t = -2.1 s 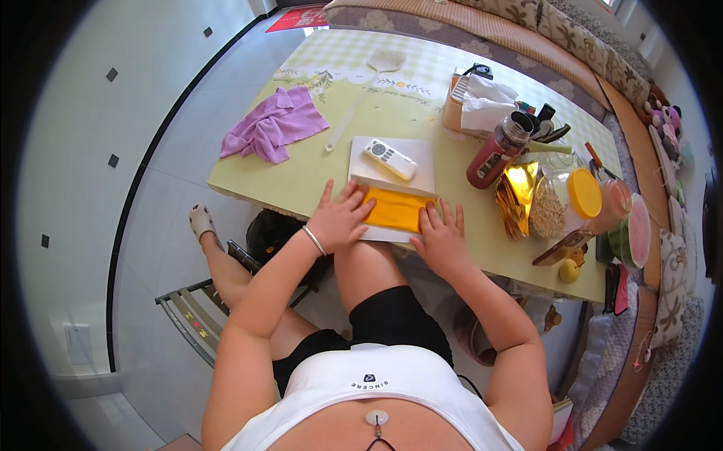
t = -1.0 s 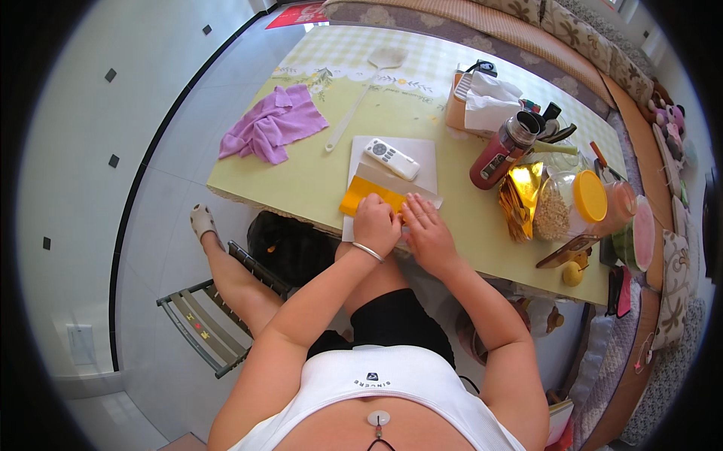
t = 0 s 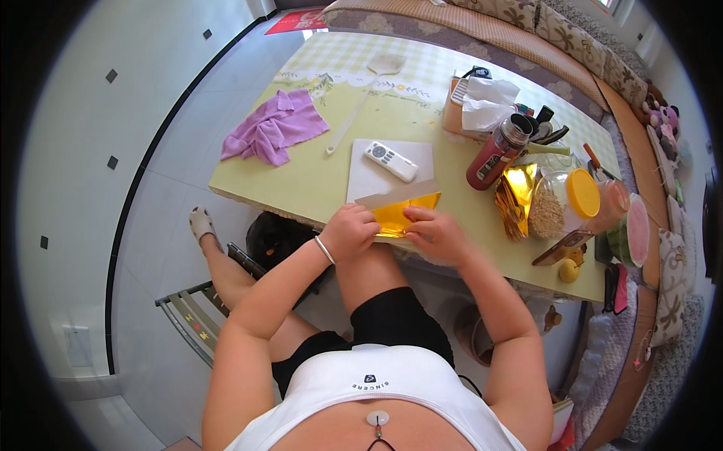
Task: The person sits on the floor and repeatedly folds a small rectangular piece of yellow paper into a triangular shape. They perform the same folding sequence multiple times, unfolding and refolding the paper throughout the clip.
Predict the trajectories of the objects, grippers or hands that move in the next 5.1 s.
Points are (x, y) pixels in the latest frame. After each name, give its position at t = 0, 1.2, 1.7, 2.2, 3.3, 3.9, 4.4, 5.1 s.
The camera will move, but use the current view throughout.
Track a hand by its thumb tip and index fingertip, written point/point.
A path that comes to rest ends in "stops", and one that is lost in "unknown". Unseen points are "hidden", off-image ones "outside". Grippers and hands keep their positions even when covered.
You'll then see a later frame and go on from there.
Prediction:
gold foil paper sheet with white back: (398, 213) (399, 211) (398, 211) (399, 211) (404, 223) (402, 248) (399, 217) (406, 234)
left hand: (370, 233)/(376, 227) (376, 213)/(377, 192) (378, 215)/(380, 193) (377, 213)/(378, 193) (392, 222)/(392, 210) (373, 246)/(376, 231) (354, 224)/(353, 221) (360, 242)/(361, 236)
right hand: (408, 241)/(407, 230) (400, 225)/(394, 208) (401, 225)/(395, 206) (401, 225)/(395, 208) (413, 220)/(400, 197) (428, 257)/(429, 233) (434, 233)/(437, 229) (443, 242)/(440, 239)

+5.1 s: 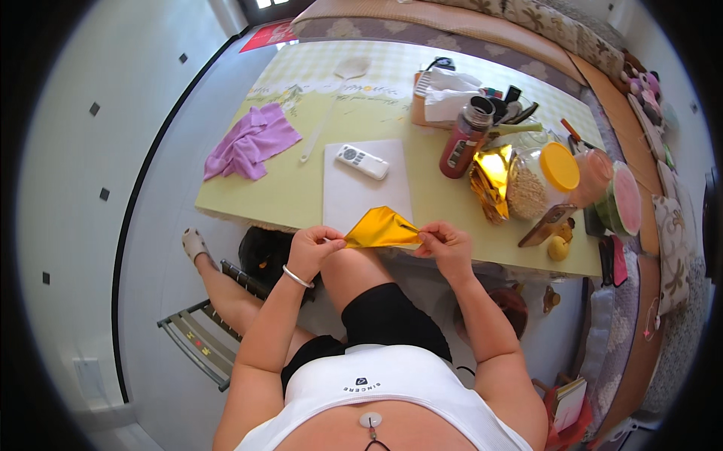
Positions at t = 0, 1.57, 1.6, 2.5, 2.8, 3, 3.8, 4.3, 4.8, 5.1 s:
gold foil paper sheet with white back: (383, 230) (496, 176) (496, 176) hidden hidden hidden hidden hidden hidden hidden
left hand: (341, 243)/(341, 237) (359, 245)/(358, 230) (355, 246)/(355, 233) (357, 229)/(354, 230) (360, 219)/(351, 219) (346, 212)/(346, 201) (333, 194)/(324, 181) (356, 195)/(357, 187) (334, 207)/(334, 187) (322, 197)/(320, 177)
right hand: (422, 234)/(419, 231) (414, 235)/(412, 225) (406, 235)/(404, 223) (375, 176)/(372, 162) (407, 212)/(404, 202) (407, 198)/(411, 200) (403, 183)/(411, 188) (396, 184)/(401, 161) (389, 227)/(403, 192) (390, 221)/(403, 189)

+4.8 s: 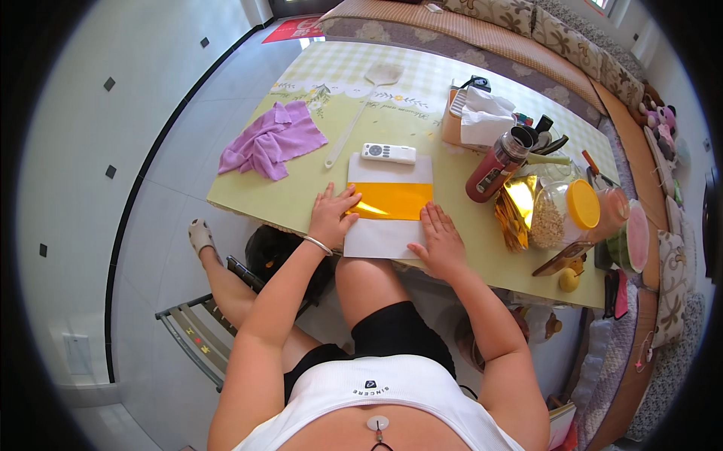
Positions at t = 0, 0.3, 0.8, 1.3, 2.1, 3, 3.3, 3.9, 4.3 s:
gold foil paper sheet with white back: (390, 201) (387, 200) (388, 200) (390, 200) (389, 210) (390, 219) (394, 220) (386, 220) (405, 209)
left hand: (353, 217)/(356, 196) (343, 206)/(343, 185) (348, 208)/(343, 185) (355, 199)/(353, 194) (352, 201)/(348, 206) (353, 219)/(345, 214) (363, 220)/(388, 216) (347, 229)/(358, 214) (395, 213)/(390, 215)
right hand: (408, 243)/(425, 209) (410, 238)/(426, 206) (416, 218)/(422, 201) (423, 197)/(428, 185) (427, 205)/(427, 210) (427, 222)/(433, 224) (423, 224)/(432, 210) (423, 233)/(423, 222) (422, 215)/(421, 206)

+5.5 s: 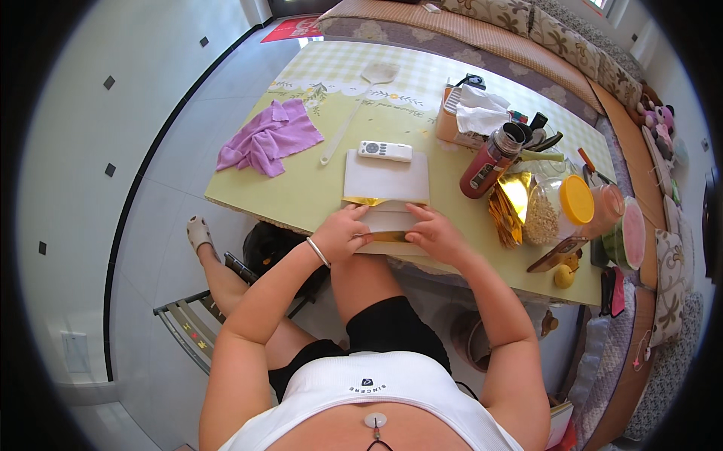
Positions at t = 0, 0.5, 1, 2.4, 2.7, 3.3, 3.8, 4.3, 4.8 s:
gold foil paper sheet with white back: (386, 218) (388, 212) (384, 210) (375, 196) (376, 194) (372, 193) (372, 214) (380, 219) (379, 222)
left hand: (364, 238)/(365, 233) (361, 208)/(354, 197) (397, 255)/(390, 214) (396, 222)/(388, 222) (390, 214)/(383, 218) (389, 214)/(381, 216) (339, 228)/(349, 222) (343, 245)/(355, 233) (346, 259)/(355, 237)
right hand: (409, 236)/(410, 233) (415, 210)/(423, 211) (414, 210)/(424, 211) (415, 212)/(419, 209) (413, 205)/(417, 197) (386, 245)/(395, 208) (396, 253)/(387, 232) (384, 251)/(385, 239) (377, 250)/(380, 244)

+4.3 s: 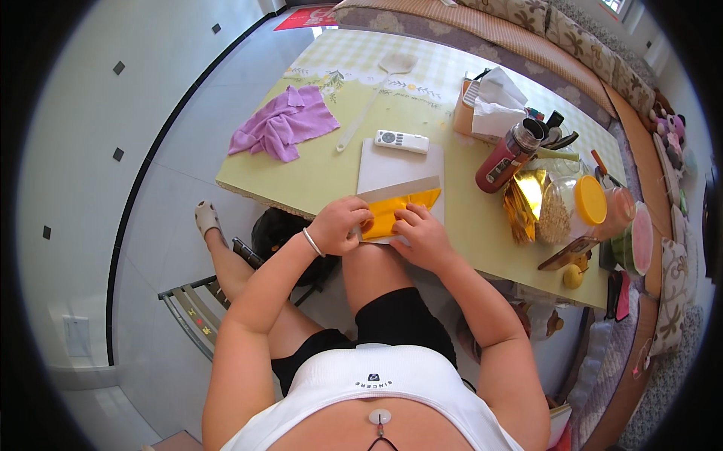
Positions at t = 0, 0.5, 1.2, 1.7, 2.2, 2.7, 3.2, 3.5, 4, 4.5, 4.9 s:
gold foil paper sheet with white back: (394, 209) (393, 212) (397, 210) (398, 210) (400, 218) (402, 220) (399, 244) (398, 245) (398, 213) (397, 213) (400, 223)
left hand: (356, 233)/(368, 222) (358, 248)/(369, 226) (369, 211)/(361, 214) (372, 231)/(375, 226) (387, 207)/(382, 187) (380, 237)/(384, 218) (370, 249)/(371, 229) (367, 244)/(369, 232) (359, 218)/(351, 211) (354, 220)/(353, 215) (353, 227)/(354, 216)
right hand: (397, 241)/(399, 230) (390, 240)/(393, 234) (398, 224)/(404, 221) (398, 227)/(393, 209) (418, 210)/(418, 183) (420, 227)/(421, 200) (432, 254)/(433, 238) (436, 248)/(439, 241) (436, 227)/(445, 218) (438, 229)/(440, 226) (440, 237)/(437, 234)

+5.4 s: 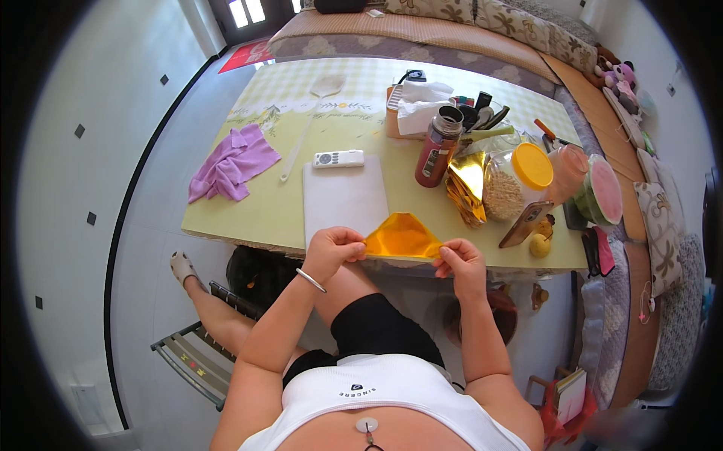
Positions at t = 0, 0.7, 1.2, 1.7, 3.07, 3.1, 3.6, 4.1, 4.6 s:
gold foil paper sheet with white back: (402, 238) (470, 181) stops
left hand: (362, 245)/(363, 239) (461, 199)/(460, 202) (417, 227)/(408, 215) (335, 251)/(334, 248) (316, 202)/(303, 187) (316, 203)/(302, 187) (317, 212)/(305, 195) (322, 210)/(329, 196) (320, 219)/(327, 206)
right hand: (444, 246)/(440, 245) (470, 241)/(468, 238) (467, 243)/(468, 240) (387, 239)/(385, 227) (382, 192)/(390, 198) (383, 192)/(390, 198) (384, 199)/(389, 202) (383, 202)/(393, 178) (353, 242)/(361, 203)

